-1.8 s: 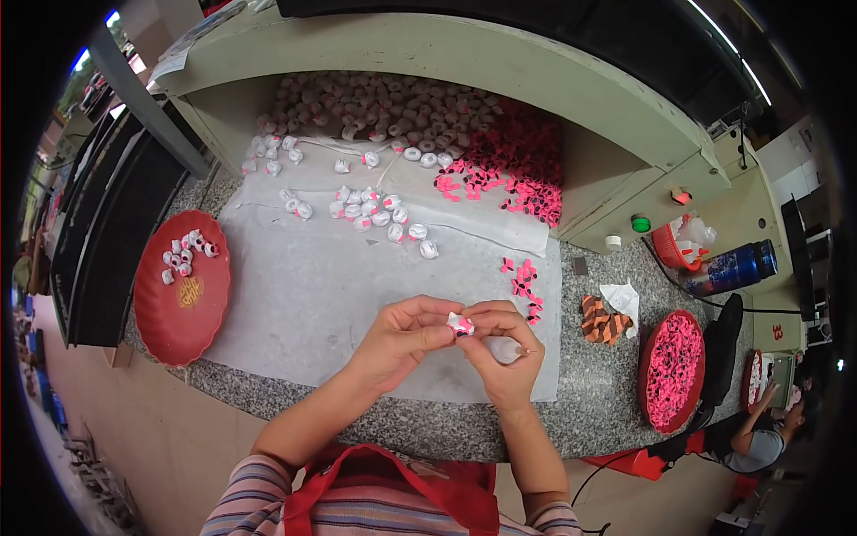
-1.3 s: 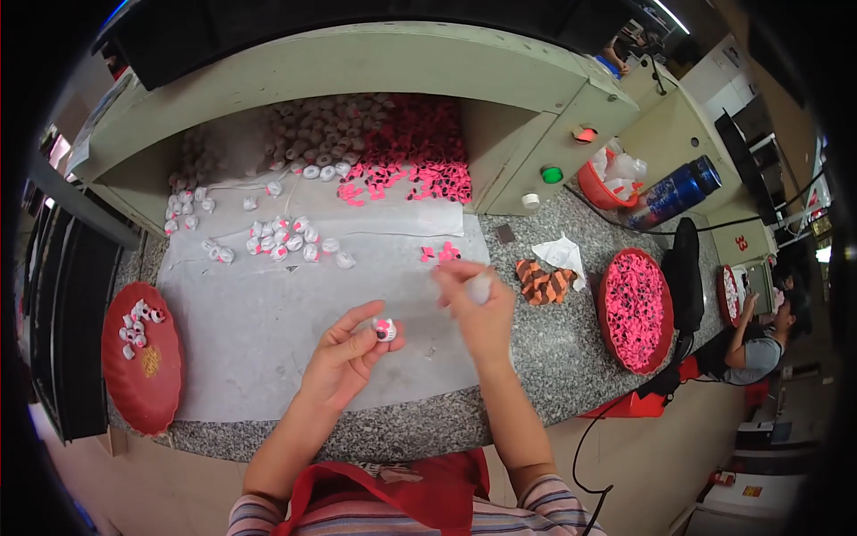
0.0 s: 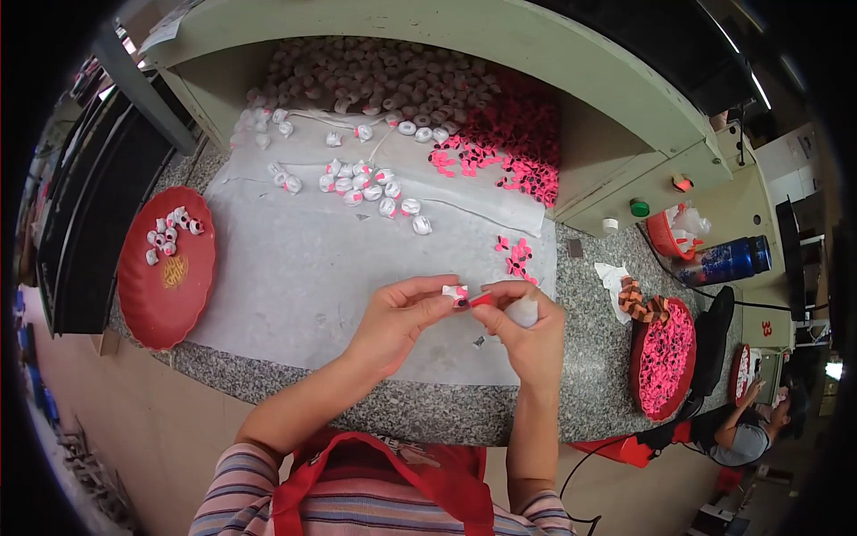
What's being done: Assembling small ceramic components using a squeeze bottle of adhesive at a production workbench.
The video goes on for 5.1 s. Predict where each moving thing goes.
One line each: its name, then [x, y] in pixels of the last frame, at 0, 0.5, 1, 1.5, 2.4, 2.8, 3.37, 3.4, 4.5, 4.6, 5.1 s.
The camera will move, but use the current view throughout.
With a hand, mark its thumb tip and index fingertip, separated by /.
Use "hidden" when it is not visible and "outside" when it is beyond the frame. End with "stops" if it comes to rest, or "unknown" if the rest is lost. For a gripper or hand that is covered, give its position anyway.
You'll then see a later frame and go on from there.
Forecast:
translucent glue squeeze bottle: [522, 311] [565, 294] [505, 331] [510, 307] [513, 302] [525, 346] [512, 358] [512, 358] [519, 359] [519, 360] [567, 280]
white cat head with pink bow: [457, 295] [470, 315] [455, 305] [455, 302] [203, 256] stops
white cat head with pink bow: hidden hidden hidden hidden [344, 190] [449, 282] [441, 286] stops
small red scrap: [481, 301] [549, 303] [594, 303] stops
left hand: [444, 299]/[455, 280] [458, 318]/[470, 299] [444, 307]/[455, 286] [452, 311]/[458, 287] [346, 201]/[347, 179] [443, 299]/[449, 262] [433, 301]/[432, 268] [433, 301]/[433, 268] [430, 305]/[430, 266] [428, 304]/[428, 265] [436, 306]/[441, 274]
right hand: [480, 303]/[488, 298] [540, 280]/[547, 281] [462, 321]/[470, 302] [464, 309]/[471, 302] [484, 303]/[502, 279] [504, 344]/[526, 316] [490, 350]/[507, 330] [490, 350]/[507, 330] [495, 344]/[515, 327] [494, 345]/[514, 329] [567, 278]/[565, 263]

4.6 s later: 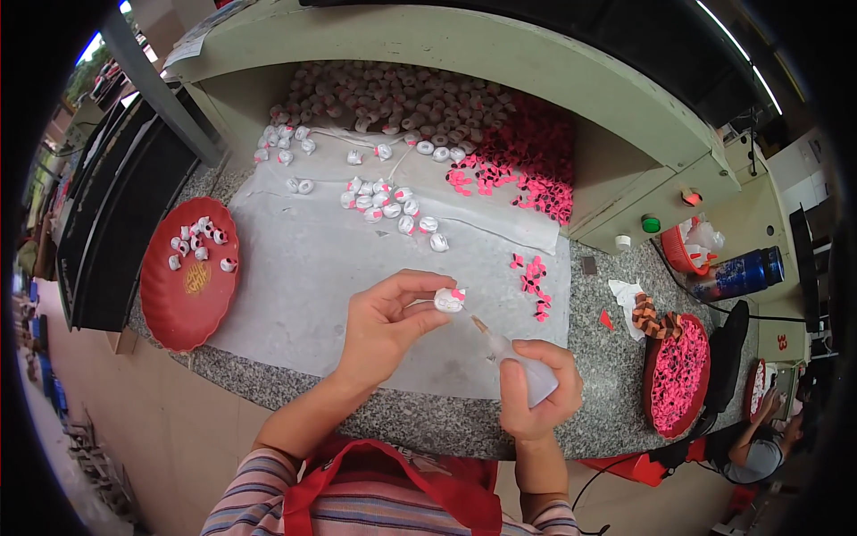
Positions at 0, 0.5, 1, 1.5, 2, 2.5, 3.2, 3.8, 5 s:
translucent glue squeeze bottle: [528, 374] [580, 297] [528, 291] [532, 312] [529, 304] [516, 339] [516, 337] [507, 341] hidden
white cat head with pink bow: [450, 300] [453, 302] [462, 310] [449, 286] [458, 293] [462, 309] [470, 312] [470, 316] [474, 293]
long black plastic bin: [589, 33] [589, 33] [589, 33] [589, 33] [589, 33] [589, 33] [589, 33] [589, 33] outside
small pink and black piece: hidden hidden hidden [509, 333] [491, 326] [466, 316] [477, 314] [473, 321] hidden
left hand: [442, 319]/[443, 281] [450, 321]/[455, 290] [456, 328]/[462, 286] [445, 305]/[445, 268] [453, 311]/[454, 277] [459, 322]/[461, 293] [450, 308]/[459, 285] [454, 312]/[462, 289] [470, 303]/[479, 278]
right hand: [504, 359]/[523, 344] [578, 295]/[577, 281] [523, 289]/[535, 281] [517, 316]/[527, 308] [507, 308]/[511, 302] [481, 319]/[485, 313] [475, 324]/[481, 309] [468, 329]/[481, 308] unknown

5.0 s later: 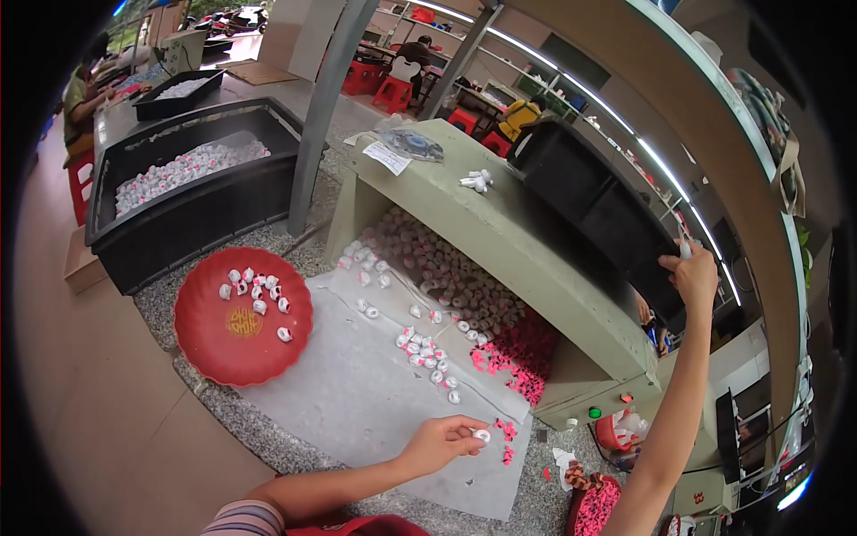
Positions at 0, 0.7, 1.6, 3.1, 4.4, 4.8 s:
translucent glue squeeze bottle: [686, 251] [555, 148] [484, 186] [587, 173] [509, 462] [493, 449]
white cat head with pink bow: [482, 435] [481, 443] [480, 446] [475, 438] [376, 355] hidden
white cat head with pink bow: [437, 378] [437, 378] [437, 378] [437, 378] [437, 378] [449, 396]
long black plastic bin: [605, 214] [515, 158] [523, 147] [523, 177] [538, 192] [538, 192]
left hand: [480, 441]/[486, 427] [481, 448]/[485, 436] [481, 451]/[486, 437] [473, 445]/[479, 430] [373, 363]/[376, 346] [439, 373]/[438, 363]
right hand: [666, 260]/[677, 244] [558, 162]/[569, 164] [501, 191]/[482, 184] [571, 180]/[587, 159] [489, 450]/[495, 441] [477, 449]/[489, 436]

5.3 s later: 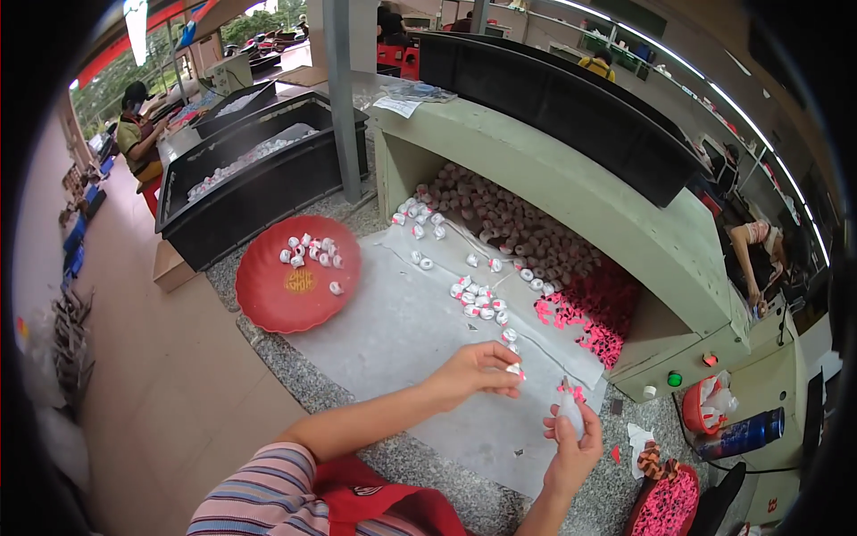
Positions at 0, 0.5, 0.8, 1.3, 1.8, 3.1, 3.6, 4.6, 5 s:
translucent glue squeeze bottle: [569, 414] [554, 461] [542, 462] [539, 459] [547, 460] [578, 430] [591, 429] [543, 415] [554, 434]
white cat head with pink bow: [514, 371] [518, 394] [516, 396] [515, 397] [518, 398] [517, 403] [518, 405] [513, 385] [516, 394]
small pink and black piece: hidden hidden hidden hidden hidden [569, 420] [563, 419] [531, 414] [515, 411]
left hand: [512, 375]/[517, 360] [508, 407]/[519, 381] [506, 409]/[516, 384] [502, 407]/[516, 385] [506, 410]/[518, 386] [506, 416]/[517, 393] [510, 416]/[519, 396] [505, 398]/[512, 373] [507, 407]/[516, 385]
right hand: [561, 417]/[575, 401] [545, 448]/[558, 438] [532, 451]/[545, 441] [527, 446]/[544, 436] [537, 448]/[547, 438] [567, 434]/[579, 432] [563, 422]/[566, 419] [538, 418]/[547, 409] [526, 416]/[530, 409]

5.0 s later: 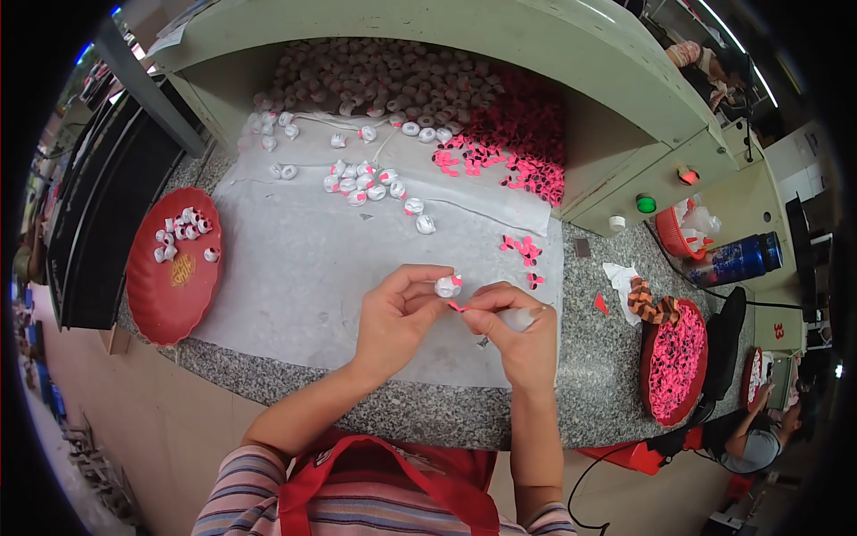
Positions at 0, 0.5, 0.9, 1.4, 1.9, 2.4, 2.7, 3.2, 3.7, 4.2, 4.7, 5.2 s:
translucent glue squeeze bottle: [517, 319] [513, 319] [510, 322] [501, 319] [623, 294] [509, 342] [610, 339] [511, 339] [515, 325] [510, 331] [508, 327] [598, 296]
white cat head with pink bow: [449, 285] [458, 295] [457, 300] [443, 299] [475, 320] [452, 290] [437, 273] [463, 318] [465, 310] [459, 301] [461, 302] [237, 209]
white tissue: [619, 281] [619, 281] [619, 281] [619, 281] [599, 278] [451, 307] [538, 323] [598, 301] stops
small pink and black piece: [455, 307] [457, 304] [460, 310] [447, 309] [477, 329] [451, 295] [435, 276] hidden hidden hidden hidden hidden
left hand: [446, 303]/[446, 271] [449, 313]/[455, 277] [450, 311]/[459, 284] [441, 309]/[449, 283] [464, 327]/[474, 303] [453, 312]/[463, 300] [416, 273]/[435, 262] [447, 313]/[458, 287] [455, 317]/[463, 294] [446, 314]/[456, 282] [449, 313]/[459, 285] [241, 215]/[232, 200]
right hand: [472, 308]/[474, 297] [468, 307]/[475, 299] [465, 316]/[473, 297] [466, 311]/[472, 297] [611, 289]/[622, 293] [474, 325]/[474, 309] [583, 317]/[586, 305] [461, 331]/[470, 306] [468, 321]/[473, 297] [467, 319]/[471, 284] [463, 315]/[468, 289] [600, 270]/[611, 266]

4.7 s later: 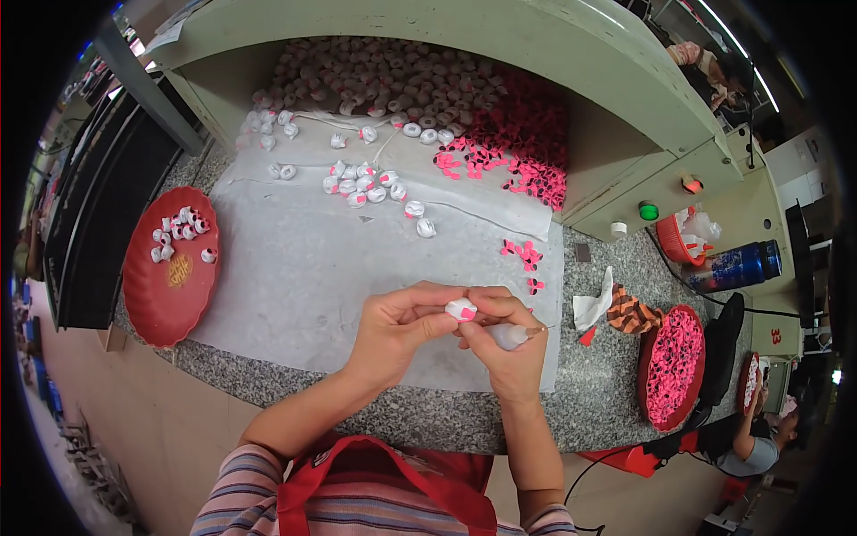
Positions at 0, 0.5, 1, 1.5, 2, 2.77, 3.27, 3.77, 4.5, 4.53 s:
translucent glue squeeze bottle: [509, 335] [598, 303] [567, 286] [523, 370] [518, 371] [521, 372] [522, 376] [566, 294] [523, 349] [523, 347]
white cat head with pink bow: [462, 310] [235, 209] [174, 272] stops
white cat head with pink bow: hidden hidden [371, 210] [445, 290] [444, 293] [445, 295] [445, 295] [455, 312] stops
small pink and black piece: hidden hidden hidden [535, 287] [535, 287] [535, 287] [535, 287] [534, 286] [461, 328] [461, 325]
left hand: [449, 320]/[460, 292] [240, 215]/[230, 199] [382, 214]/[374, 200] [435, 310]/[440, 266] [441, 309]/[449, 269] [435, 313]/[443, 268] [436, 314]/[443, 266] [447, 330]/[459, 286] stops
right hand: [464, 322]/[469, 296] [601, 276]/[612, 273] [547, 279]/[575, 261] [506, 365]/[521, 339] [496, 354]/[516, 338] [499, 358]/[520, 343] [499, 360]/[519, 344] [548, 290]/[556, 287] [472, 335]/[479, 324] [470, 333]/[478, 324]

